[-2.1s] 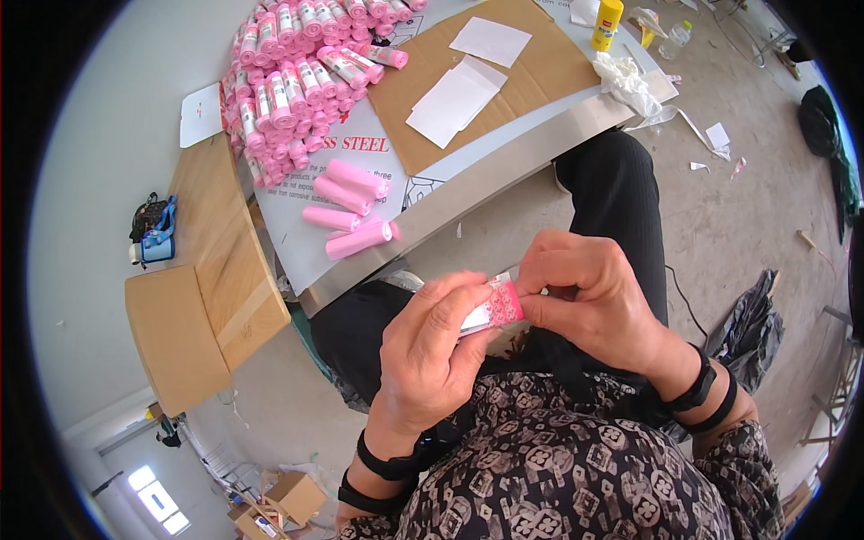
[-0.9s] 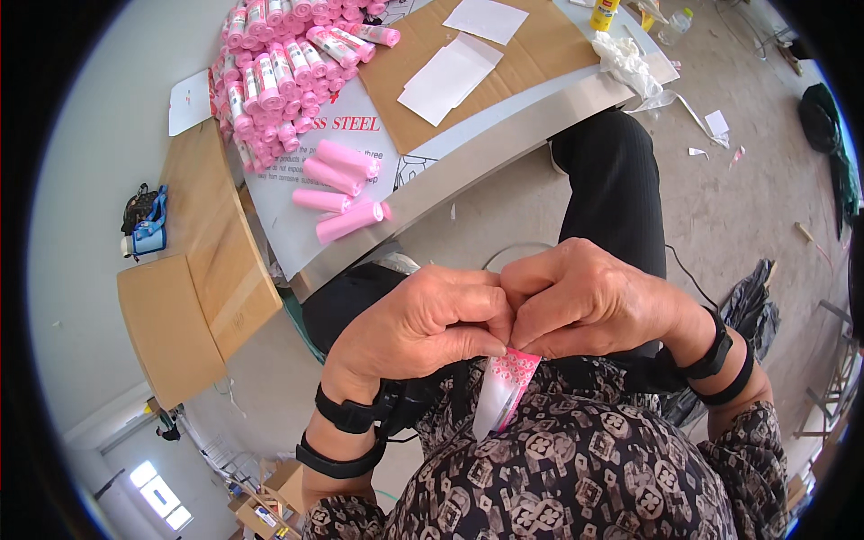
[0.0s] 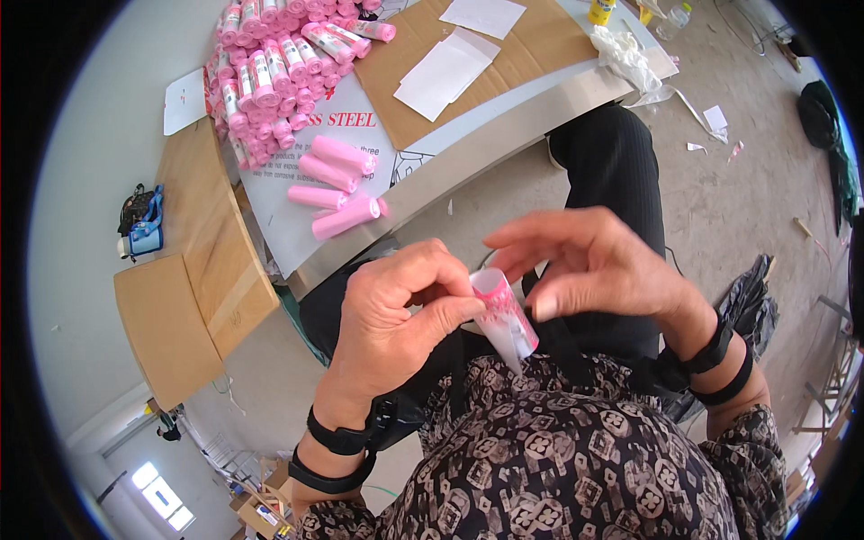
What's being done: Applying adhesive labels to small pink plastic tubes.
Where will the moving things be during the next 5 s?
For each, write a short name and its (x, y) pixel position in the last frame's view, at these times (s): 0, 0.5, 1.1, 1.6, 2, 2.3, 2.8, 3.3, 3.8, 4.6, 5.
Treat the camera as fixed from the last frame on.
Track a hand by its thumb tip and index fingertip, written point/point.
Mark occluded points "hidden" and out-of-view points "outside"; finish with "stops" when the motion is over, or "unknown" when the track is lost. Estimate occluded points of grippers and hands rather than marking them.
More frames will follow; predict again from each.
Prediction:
pink and white printed label: (504, 316) (499, 291) (479, 243) (508, 301) (498, 329) (468, 359) (449, 386) (451, 379) (456, 368) (460, 364) (462, 362)
left hand: (482, 309)/(464, 303) (480, 301)/(467, 281) (448, 257)/(443, 257) (480, 285)/(475, 275) (487, 314)/(488, 303) (472, 329)/(471, 318) (461, 358)/(452, 345) (464, 363)/(464, 350) (470, 354)/(463, 342) (473, 344)/(468, 334) (472, 357)/(469, 331)
right hand: (526, 302)/(493, 252) (504, 317)/(479, 298) (526, 230)/(512, 239) (507, 265)/(489, 253) (511, 297)/(503, 293) (506, 324)/(498, 318) (489, 351)/(492, 343) (494, 353)/(505, 346) (493, 343)/(507, 334) (498, 329)/(498, 323) (495, 327)/(496, 328)

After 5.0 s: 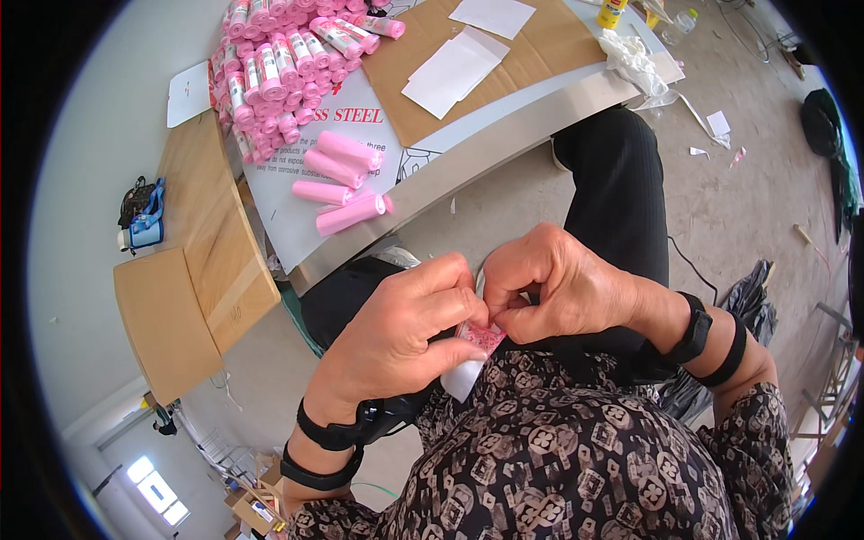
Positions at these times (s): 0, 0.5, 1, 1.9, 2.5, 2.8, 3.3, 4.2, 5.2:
pink and white printed label: (470, 359) (479, 350) (479, 318) (475, 291) (462, 289) (460, 281) (472, 274) (460, 268) (469, 220)
left hand: (479, 354)/(478, 328) (485, 356)/(476, 329) (481, 352)/(469, 333) (480, 293)/(462, 250) (444, 265)/(444, 262) (404, 266)/(411, 262) (413, 272)/(419, 273) (389, 244)/(409, 258) (434, 238)/(427, 219)
right hand: (503, 324)/(504, 325) (506, 315)/(508, 315) (506, 300)/(512, 301) (495, 288)/(477, 255) (494, 297)/(487, 278) (518, 269)/(518, 253) (527, 252)/(527, 244) (497, 246)/(504, 243) (506, 199)/(510, 206)

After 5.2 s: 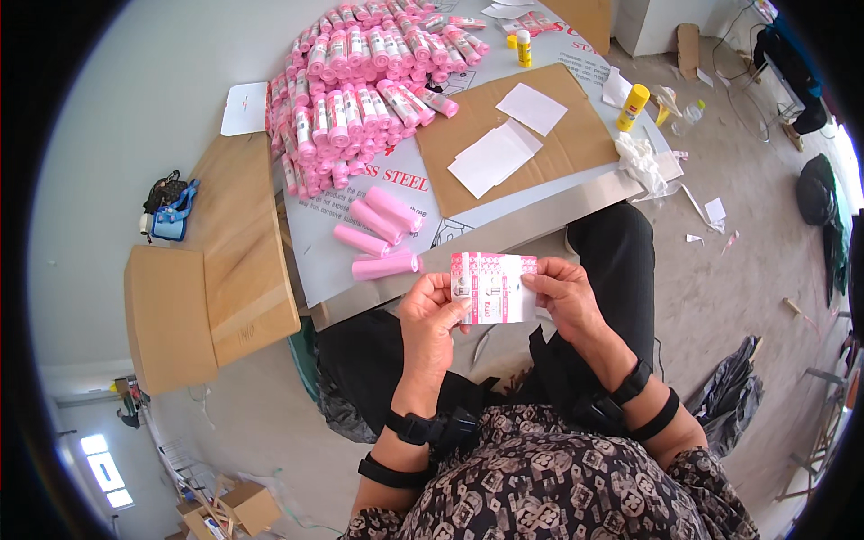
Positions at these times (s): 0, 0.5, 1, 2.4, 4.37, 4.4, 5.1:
pink and white printed label: (493, 288) (484, 275) (486, 269) (475, 250) (499, 256) (500, 257) (491, 243)
left hand: (463, 298)/(459, 282) (453, 275)/(452, 251) (454, 270)/(452, 244) (514, 291)/(509, 251) (475, 271)/(471, 256) (476, 271)/(471, 257) (464, 270)/(475, 275)
right hand: (524, 274)/(527, 280) (521, 282)/(524, 280) (527, 273)/(530, 278) (511, 261)/(500, 256) (508, 269)/(506, 269) stops

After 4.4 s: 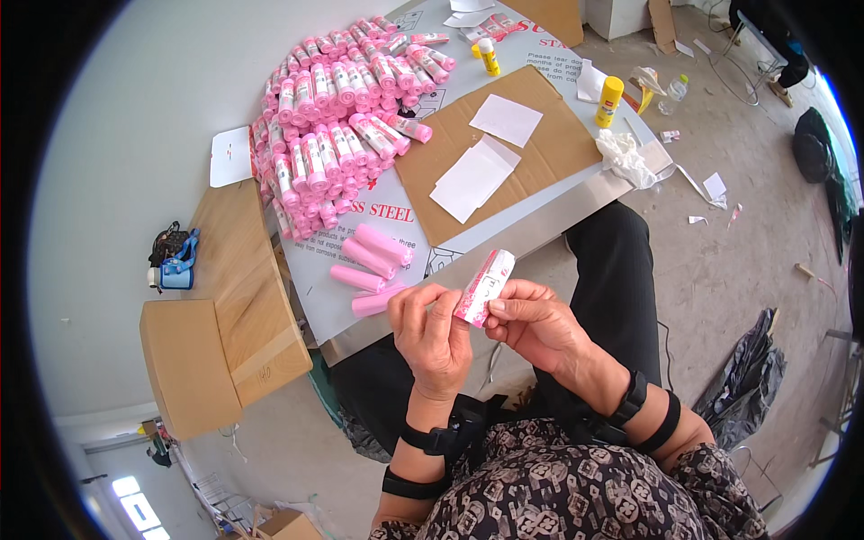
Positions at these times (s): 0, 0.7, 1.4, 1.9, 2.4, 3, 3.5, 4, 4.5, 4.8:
pink and white printed label: (485, 288) (473, 276) (434, 266) (441, 268) (453, 270) (443, 264) (460, 270) (467, 264) (462, 275) (454, 283)
left hand: (463, 304)/(455, 292) (448, 308)/(460, 310) (458, 310)/(460, 305) (467, 312)/(463, 296) (455, 310)/(461, 303) (472, 309)/(472, 300) (454, 306)/(461, 298) (466, 304)/(475, 307) (466, 315)/(472, 315) (451, 321)/(460, 311)
right hand: (495, 299)/(492, 298) (493, 296)/(492, 295) (477, 317)/(482, 307) (481, 313)/(485, 310) (495, 299)/(498, 308) (484, 312)/(495, 313) (511, 278)/(511, 292) (485, 305)/(484, 302) (482, 313)/(481, 306) (479, 327)/(478, 319)

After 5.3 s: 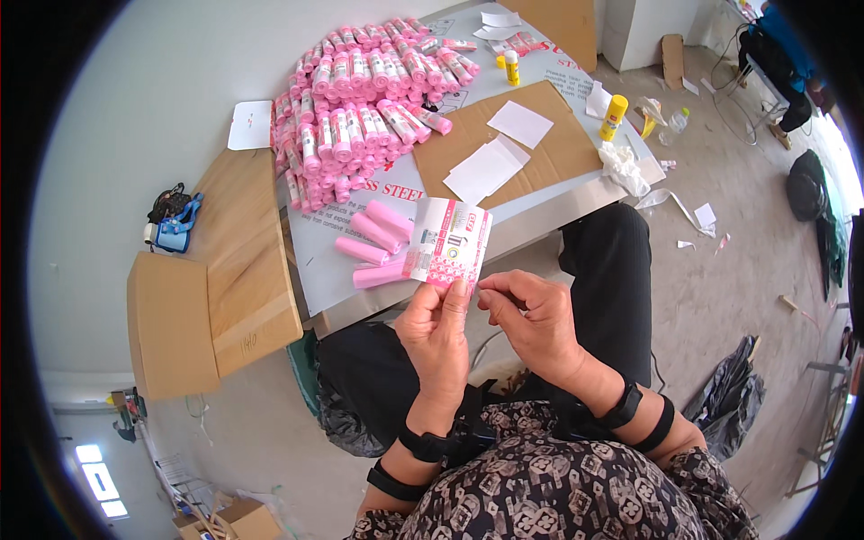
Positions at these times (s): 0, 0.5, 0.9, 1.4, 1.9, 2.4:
pink and white printed label: (448, 243) (442, 245) (453, 249) (516, 140) outside (477, 7)
left hand: (459, 282)/(468, 284) (470, 288)/(468, 290) (461, 284)/(458, 279) (460, 270)/(465, 278) (479, 272)/(481, 279) (468, 245)/(467, 245)
right hand: (486, 295)/(485, 290) (483, 296)/(492, 299) (495, 262)/(505, 250) (540, 159)/(536, 168) (523, 12)/(523, 14) (546, 69)/(542, 70)

